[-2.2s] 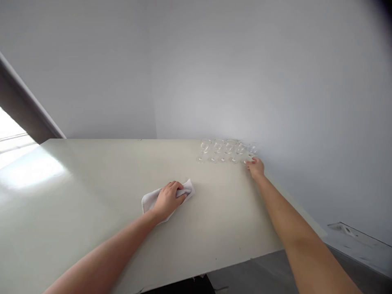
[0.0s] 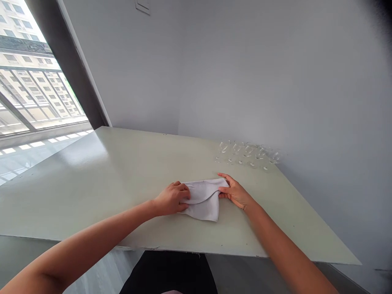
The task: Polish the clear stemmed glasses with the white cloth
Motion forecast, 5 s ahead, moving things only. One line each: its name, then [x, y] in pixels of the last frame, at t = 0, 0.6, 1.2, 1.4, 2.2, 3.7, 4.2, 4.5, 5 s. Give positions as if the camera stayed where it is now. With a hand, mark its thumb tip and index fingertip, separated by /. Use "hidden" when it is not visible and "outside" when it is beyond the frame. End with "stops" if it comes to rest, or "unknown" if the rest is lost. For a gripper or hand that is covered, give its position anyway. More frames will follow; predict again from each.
white cloth: [203, 198] [193, 200] [197, 205] [192, 202] [174, 153] [143, 190] [173, 189] [182, 155] [214, 146]
left hand: [186, 204]/[190, 199] [184, 179]/[184, 184] [184, 197]/[186, 200] [187, 203]/[190, 199] [181, 157]/[179, 151] [153, 205]/[156, 186] [164, 173]/[165, 165] [153, 169]/[152, 165] [156, 172]/[156, 168]
right hand: [220, 186]/[218, 175] [221, 185]/[218, 184] [220, 200]/[214, 200] [208, 216]/[199, 210] [212, 187]/[211, 189] [211, 187]/[207, 187] [173, 194]/[173, 180] [175, 157]/[184, 152] [201, 141]/[210, 140]

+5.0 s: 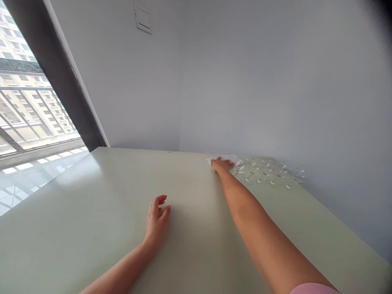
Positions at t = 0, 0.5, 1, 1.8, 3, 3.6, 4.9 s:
white cloth: [224, 163] [214, 212] [349, 248] [214, 237] [255, 233] stops
clear stemmed glass: [241, 169] [241, 169] [241, 169] [241, 169] [214, 162] [129, 163] [130, 161]
clear stemmed glass: [253, 170] [253, 170] [253, 170] [253, 170] [250, 174] [246, 174] [118, 175]
left hand: [168, 207]/[166, 201] [168, 207]/[166, 199] [171, 208]/[169, 198] [168, 208]/[168, 201] [214, 168]/[212, 166] [135, 164]/[133, 163] [131, 175]/[133, 182]
right hand: [212, 159]/[221, 157] [220, 230]/[215, 208] [346, 245]/[355, 238] [227, 266]/[214, 244] [243, 176]/[242, 174] [239, 177]/[239, 174] [209, 197]/[206, 193]

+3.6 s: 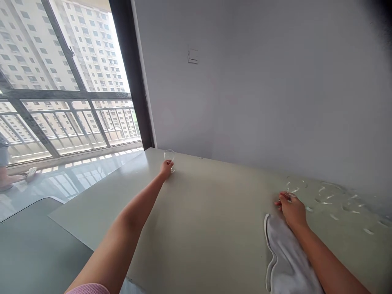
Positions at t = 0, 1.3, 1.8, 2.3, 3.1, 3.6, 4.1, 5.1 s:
clear stemmed glass: [290, 194] [162, 168] [168, 165] stops
clear stemmed glass: [321, 199] [321, 199] [293, 196] [311, 197] [162, 177] [161, 177] stops
clear stemmed glass: [347, 208] [347, 208] [347, 208] [347, 208] [347, 208] [347, 208] [341, 206] [145, 192]
left hand: [174, 162]/[172, 162] [171, 170]/[171, 176] [173, 172]/[170, 172] [177, 188]/[176, 187] [170, 181]/[169, 183] unknown
right hand: [279, 196]/[280, 193] [236, 205]/[233, 202] [290, 198]/[290, 195] [296, 195]/[301, 197] [263, 223]/[257, 215] [331, 226]/[332, 220] [324, 200]/[326, 200] [307, 239]/[306, 223]

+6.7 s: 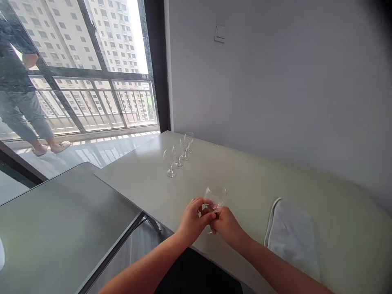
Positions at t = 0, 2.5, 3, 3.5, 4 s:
white cloth: [293, 238] [367, 224] [224, 229] [242, 215] [256, 205]
clear stemmed glass: [215, 205] [161, 172] stops
left hand: [215, 212]/[213, 204] [195, 215]/[198, 212] [200, 214]/[198, 206] [198, 207]/[198, 197] unknown
right hand: [206, 217]/[202, 219] [338, 207]/[348, 206] [220, 250]/[215, 224] unknown

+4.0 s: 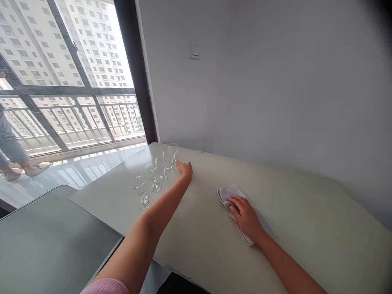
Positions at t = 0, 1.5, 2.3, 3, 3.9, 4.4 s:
white cloth: [241, 212] [272, 214] [230, 209] [239, 215] [242, 220] [243, 223]
clear stemmed glass: [173, 153] [226, 186] [224, 192] [235, 193] [236, 197] [234, 200]
right hand: [233, 205]/[229, 198] [284, 195]/[274, 199] [231, 209]/[228, 205] [241, 206]/[242, 210] [244, 203]/[242, 204] [244, 208]/[245, 210]

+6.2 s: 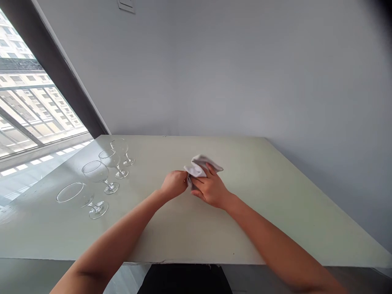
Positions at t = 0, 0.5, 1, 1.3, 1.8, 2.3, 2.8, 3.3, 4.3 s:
white cloth: [201, 168] [204, 171] [195, 189] [191, 183] [185, 203] stops
clear stemmed glass: [190, 176] [198, 172] [185, 168] [171, 163] [156, 150] [210, 148] [240, 145] [264, 143] [262, 141]
left hand: [187, 180]/[187, 182] [198, 178]/[197, 165] [195, 175]/[194, 170] [184, 167]/[179, 165] [171, 155]/[167, 154] [188, 169]/[184, 164] [189, 169]/[187, 168] [189, 169]/[188, 168] [140, 155]/[125, 159]
right hand: [198, 185]/[191, 175] [210, 165]/[205, 167] [195, 176]/[191, 178] [190, 189]/[183, 187] [185, 174]/[182, 170] [208, 158]/[207, 156] unknown

